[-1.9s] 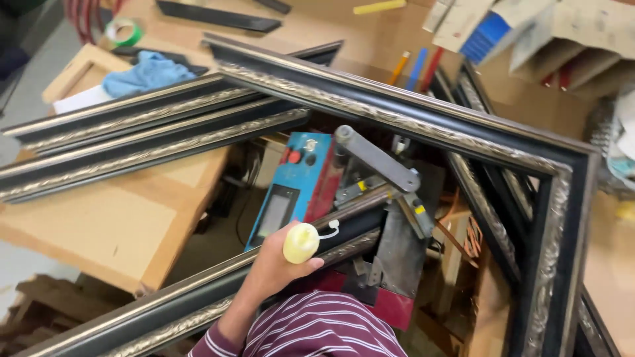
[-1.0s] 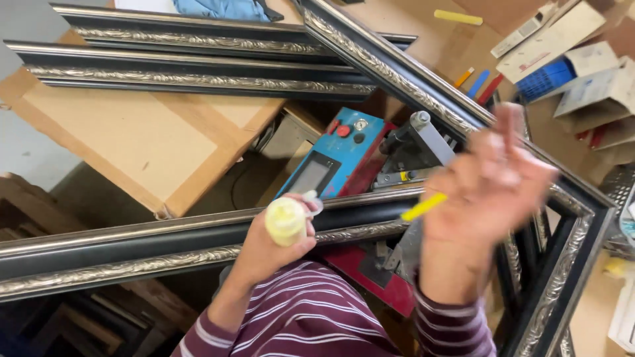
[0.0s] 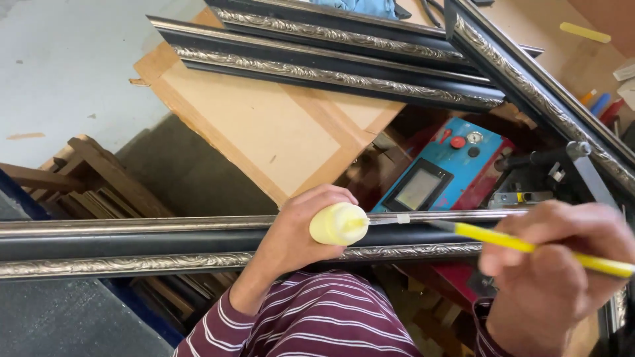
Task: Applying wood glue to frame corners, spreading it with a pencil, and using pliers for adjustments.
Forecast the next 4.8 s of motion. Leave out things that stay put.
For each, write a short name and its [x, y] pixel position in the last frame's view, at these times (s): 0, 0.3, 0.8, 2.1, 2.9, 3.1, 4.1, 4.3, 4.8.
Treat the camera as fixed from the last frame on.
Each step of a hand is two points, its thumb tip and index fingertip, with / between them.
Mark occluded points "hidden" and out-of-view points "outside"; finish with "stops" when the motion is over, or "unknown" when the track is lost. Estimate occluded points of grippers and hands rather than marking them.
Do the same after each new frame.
yellow glue squeeze bottle: [337, 225] [330, 225] [333, 221] [348, 242] [335, 256] [335, 257] [338, 267] [340, 270] [344, 272]
yellow pencil-like tool: [536, 248] [478, 250] [467, 239] [472, 251] [434, 289] [422, 299] [434, 290] [443, 292] [444, 312]
left hand: [349, 244]/[356, 210] [336, 244]/[341, 209] [340, 241]/[343, 205] [360, 253]/[373, 216] [347, 255]/[362, 231] [351, 259]/[360, 234] [356, 285]/[368, 243] [359, 292]/[371, 247] [355, 287]/[376, 250]
right hand: [541, 239]/[533, 226] [452, 234]/[438, 234] [443, 225]/[434, 226] [395, 235]/[388, 234] [369, 255]/[395, 260] [367, 253]/[386, 262] [376, 264]/[398, 262] [382, 269]/[401, 266] [379, 270]/[405, 277]

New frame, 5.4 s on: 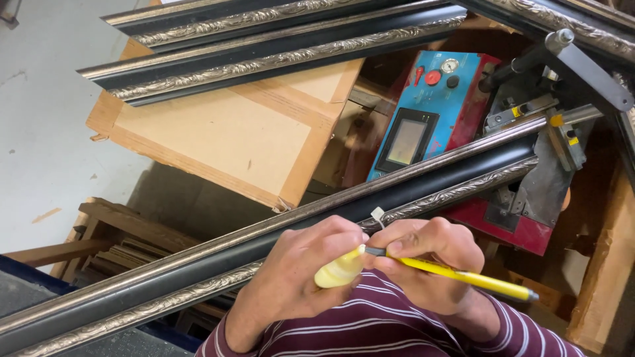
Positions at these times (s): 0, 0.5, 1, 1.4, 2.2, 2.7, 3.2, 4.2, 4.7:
yellow glue squeeze bottle: [338, 270] [339, 271] [340, 275] [337, 277] [335, 284] [332, 279] [328, 279] [331, 292] [334, 288]
yellow pencil-like tool: [451, 274] [453, 265] [456, 257] [456, 244] [445, 238] [455, 256] [449, 242] [432, 226] [448, 235]
left hand: [357, 272]/[362, 245] [360, 271]/[363, 245] [362, 279]/[368, 249] [360, 285]/[369, 252] [361, 313]/[365, 258] [355, 292]/[360, 252] [350, 296]/[358, 255] [352, 324]/[359, 267] [356, 318]/[361, 264]
right hand: [378, 264]/[399, 255] [389, 263]/[404, 249] [394, 264]/[408, 249] [393, 261]/[406, 247] [393, 257]/[399, 247] [385, 257]/[398, 252] [374, 256]/[391, 249] [370, 258]/[379, 257] [375, 262]/[387, 259]

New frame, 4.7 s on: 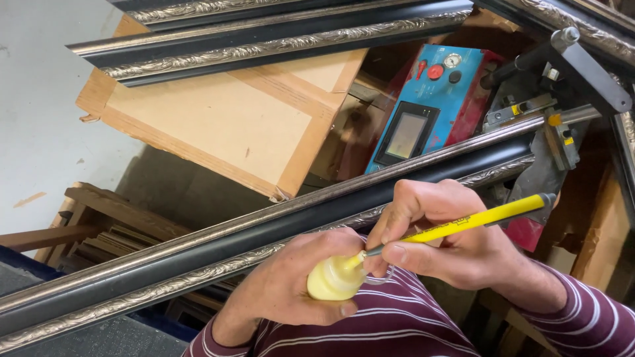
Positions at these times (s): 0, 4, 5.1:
yellow glue squeeze bottle: [335, 278] [472, 222] [241, 119]
left hand: [356, 308]/[364, 253] [485, 218]/[475, 192] [254, 114]/[249, 104]
right hand: [384, 251]/[394, 248] outside outside

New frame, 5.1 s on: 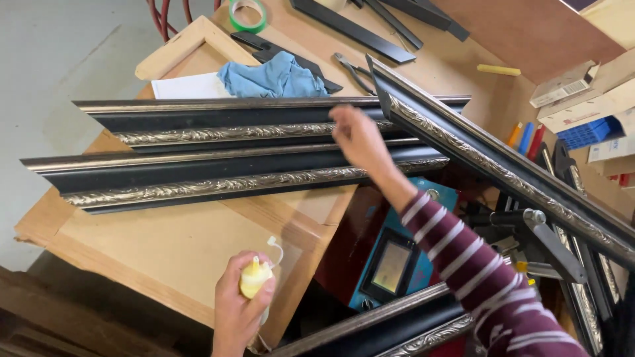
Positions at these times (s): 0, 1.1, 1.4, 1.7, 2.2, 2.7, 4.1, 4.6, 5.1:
yellow glue squeeze bottle: [255, 284] [254, 237] [256, 242] [259, 252] [257, 247] [257, 247] [237, 263] stops
small metal razor blade: hidden hidden hidden [305, 232] [270, 237] [269, 234] hidden hidden hidden
left hand: [271, 279]/[264, 263] [270, 237]/[265, 219] [273, 241]/[269, 222] [271, 252]/[270, 233] [262, 245]/[267, 230] [264, 240]/[268, 234] [259, 233]/[266, 234] stops

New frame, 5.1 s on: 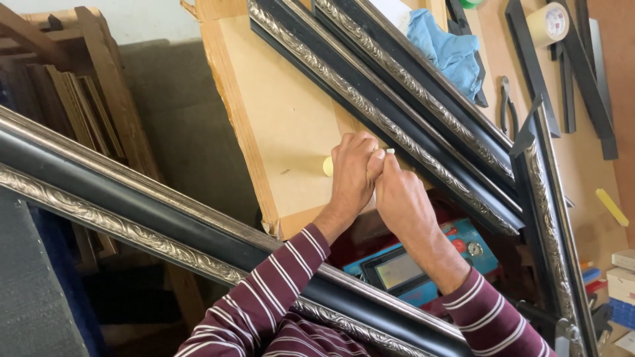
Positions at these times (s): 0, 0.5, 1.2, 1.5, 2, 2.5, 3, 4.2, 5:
yellow glue squeeze bottle: [338, 166] [340, 167] [360, 163] [362, 167] [361, 166] [362, 148] [400, 173] [325, 131] [326, 240]
small metal razor blade: hidden hidden [388, 153] [391, 162] [606, 91] hidden hidden hidden hidden
left hand: [383, 154]/[374, 165] [383, 153]/[375, 166] [370, 162]/[377, 163] [372, 164]/[377, 171] [362, 183]/[368, 148] [364, 164]/[362, 143] [376, 163]/[381, 160] [330, 124]/[324, 123] [310, 244]/[319, 228]
right hand: [379, 175]/[380, 165] [378, 178]/[380, 170] [395, 159]/[385, 166] [399, 172]/[388, 180] [607, 108]/[610, 98] [603, 144]/[611, 151] [391, 210]/[427, 167] [313, 142]/[319, 145] [356, 253]/[352, 258]

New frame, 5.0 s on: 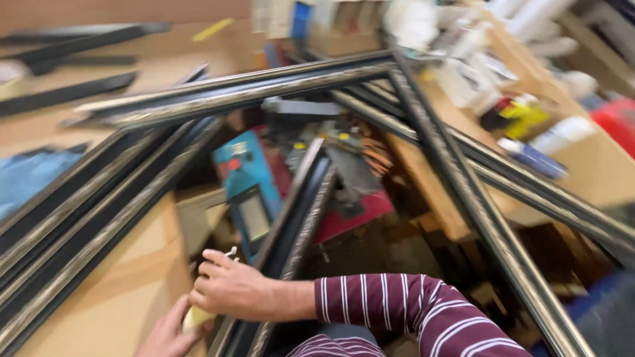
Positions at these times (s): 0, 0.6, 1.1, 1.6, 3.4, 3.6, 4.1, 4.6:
yellow glue squeeze bottle: [199, 313] hidden hidden [504, 162] [512, 213] [553, 217] [501, 224] [387, 249]
right hand: [199, 293]/[205, 296] [335, 241]/[328, 228] [511, 222]/[495, 202] outside [616, 222]/[605, 210] [615, 224]/[594, 221] [538, 221]/[533, 222] [420, 235]/[421, 240]

